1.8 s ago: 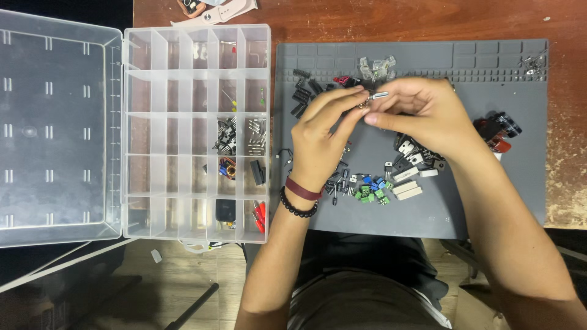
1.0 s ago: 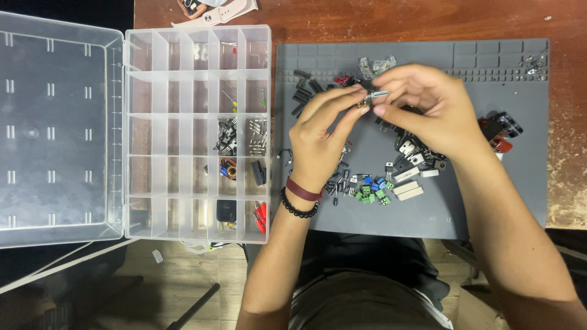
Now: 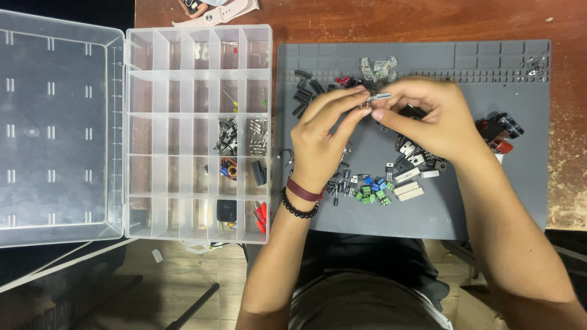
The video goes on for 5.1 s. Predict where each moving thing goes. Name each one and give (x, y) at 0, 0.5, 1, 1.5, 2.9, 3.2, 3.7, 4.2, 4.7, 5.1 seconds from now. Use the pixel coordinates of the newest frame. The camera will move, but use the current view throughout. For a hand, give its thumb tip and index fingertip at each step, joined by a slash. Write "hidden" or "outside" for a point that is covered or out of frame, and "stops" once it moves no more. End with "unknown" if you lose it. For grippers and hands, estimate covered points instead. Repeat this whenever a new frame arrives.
right hand: (376, 116)/(373, 103) (380, 108)/(378, 80) (379, 111)/(375, 90) (375, 116)/(367, 106) (377, 107)/(373, 91) (381, 99)/(373, 87) (378, 107)/(374, 88) (380, 105)/(376, 86) (379, 96)/(373, 104) (379, 103)/(374, 93)

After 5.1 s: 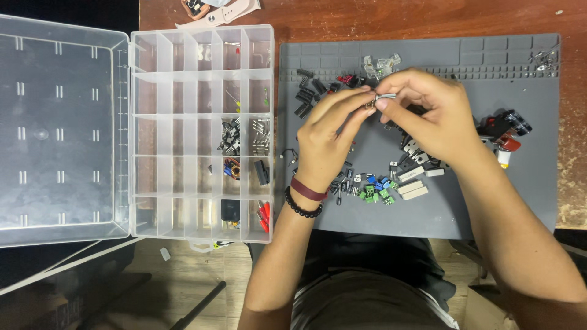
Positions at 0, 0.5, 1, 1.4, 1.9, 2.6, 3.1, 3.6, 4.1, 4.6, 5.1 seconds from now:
right hand: (380, 101)/(375, 91) (380, 102)/(374, 97) (379, 100)/(373, 91) (377, 101)/(371, 95) (375, 97)/(372, 89) (375, 101)/(374, 92) (375, 98)/(373, 96) (378, 96)/(373, 99) (377, 106)/(376, 89) (377, 97)/(371, 103) (378, 98)/(375, 90)

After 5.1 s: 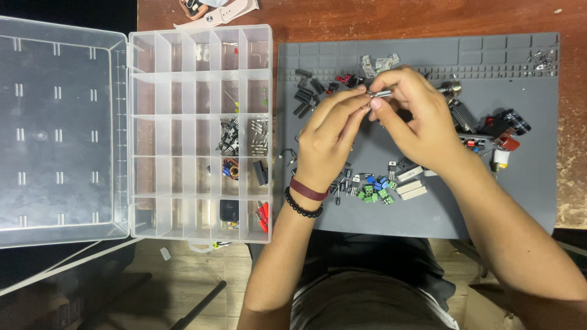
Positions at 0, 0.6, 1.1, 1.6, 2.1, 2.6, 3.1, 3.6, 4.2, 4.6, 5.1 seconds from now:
potentiometer with silver shaft: (374, 95) (375, 97) (377, 96) (377, 95) (374, 99) (370, 99) (366, 100) (378, 101) (370, 98) (366, 98) (383, 86)
left hand: (364, 105)/(370, 99) (365, 107)/(372, 101) (365, 109)/(377, 103) (367, 109)/(372, 100) (365, 106)/(374, 95) (366, 105)/(369, 85) (358, 100)/(361, 91) (373, 114)/(380, 104) (367, 107)/(365, 85) (358, 103)/(360, 83) (371, 112)/(387, 95)
right hand: (377, 97)/(374, 90) (378, 97)/(373, 95) (382, 95)/(374, 103) (387, 91)/(386, 86) (376, 97)/(375, 96) (378, 92)/(376, 107) (371, 100)/(367, 103) (387, 86)/(389, 119) (380, 91)/(375, 109) (370, 97)/(366, 97) (392, 82)/(386, 113)

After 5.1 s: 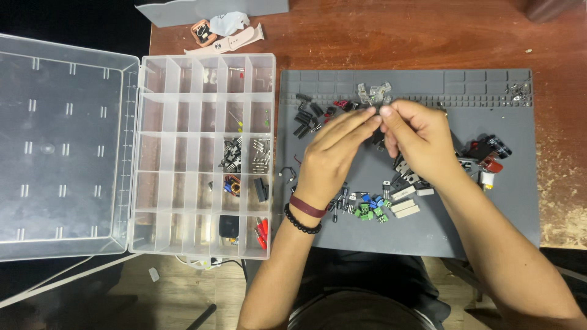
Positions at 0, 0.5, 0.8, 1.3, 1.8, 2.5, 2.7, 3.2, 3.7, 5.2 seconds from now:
potentiometer with silver shaft: (378, 112) (358, 128) (365, 121) (372, 125) (360, 130) (374, 124) (369, 125) (366, 122) (369, 126) (361, 126)
left hand: (367, 135)/(381, 119) (349, 125)/(353, 123) (360, 127)/(360, 117) (372, 132)/(371, 118) (353, 121)/(355, 123) (372, 132)/(366, 116) (367, 133)/(358, 123) (360, 128)/(357, 118) (366, 134)/(364, 118) (362, 128)/(351, 128)
right hand: (385, 108)/(380, 136) (364, 124)/(357, 123) (371, 116)/(367, 121) (379, 107)/(379, 135) (364, 123)/(361, 126) (382, 106)/(387, 140) (374, 111)/(378, 141) (375, 116)/(382, 150) (379, 112)/(364, 126) (366, 129)/(366, 121)

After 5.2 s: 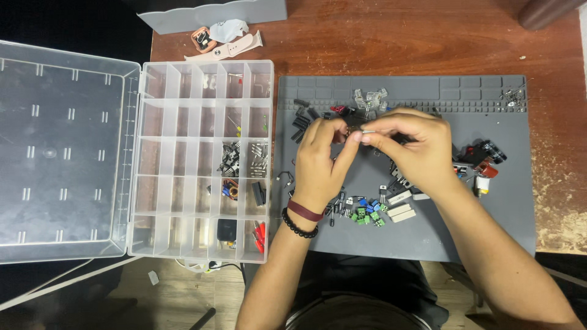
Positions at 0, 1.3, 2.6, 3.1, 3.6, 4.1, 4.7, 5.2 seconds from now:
potentiometer with silver shaft: (358, 132) (359, 127) (360, 137) (358, 130) (366, 133) (359, 139) (364, 125) (368, 113)
left hand: (358, 135)/(348, 134) (362, 134)/(354, 116) (358, 135)/(343, 147) (355, 134)/(353, 120) (367, 139)/(361, 124) (356, 136)/(351, 141) (349, 142)/(354, 129) (345, 143)/(353, 135)
right hand: (362, 135)/(363, 127) (366, 124)/(363, 128) (359, 128)/(359, 133) (368, 122)/(364, 118) (372, 122)/(372, 129) (358, 130)/(364, 138) (370, 118)/(366, 121) (364, 105)/(368, 118)

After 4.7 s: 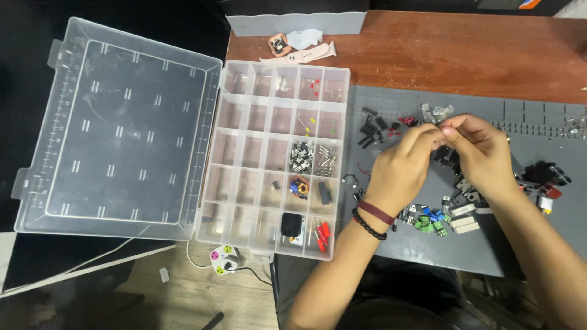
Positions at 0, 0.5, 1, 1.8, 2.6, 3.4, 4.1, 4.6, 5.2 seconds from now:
potentiometer with silver shaft: (440, 134) (442, 125) (414, 141) hidden (274, 227) stops
small black switch: (459, 200) (459, 200) (459, 200) (459, 200) (454, 202) (444, 133) (442, 139) stops
left hand: (429, 148)/(440, 135) (424, 148)/(438, 141) (424, 161)/(435, 157) (432, 147)/(439, 149) (431, 152)/(442, 151) (440, 144)/(446, 125) (432, 146)/(444, 138) (442, 141)/(451, 132) (439, 139)/(441, 139)
right hand: (444, 129)/(439, 132) (442, 116)/(443, 128) (428, 139)/(431, 142) (268, 232)/(264, 235) (449, 207)/(449, 195) (444, 134)/(451, 124) (442, 145)/(450, 137) (444, 143)/(444, 136) (448, 149)/(445, 130)

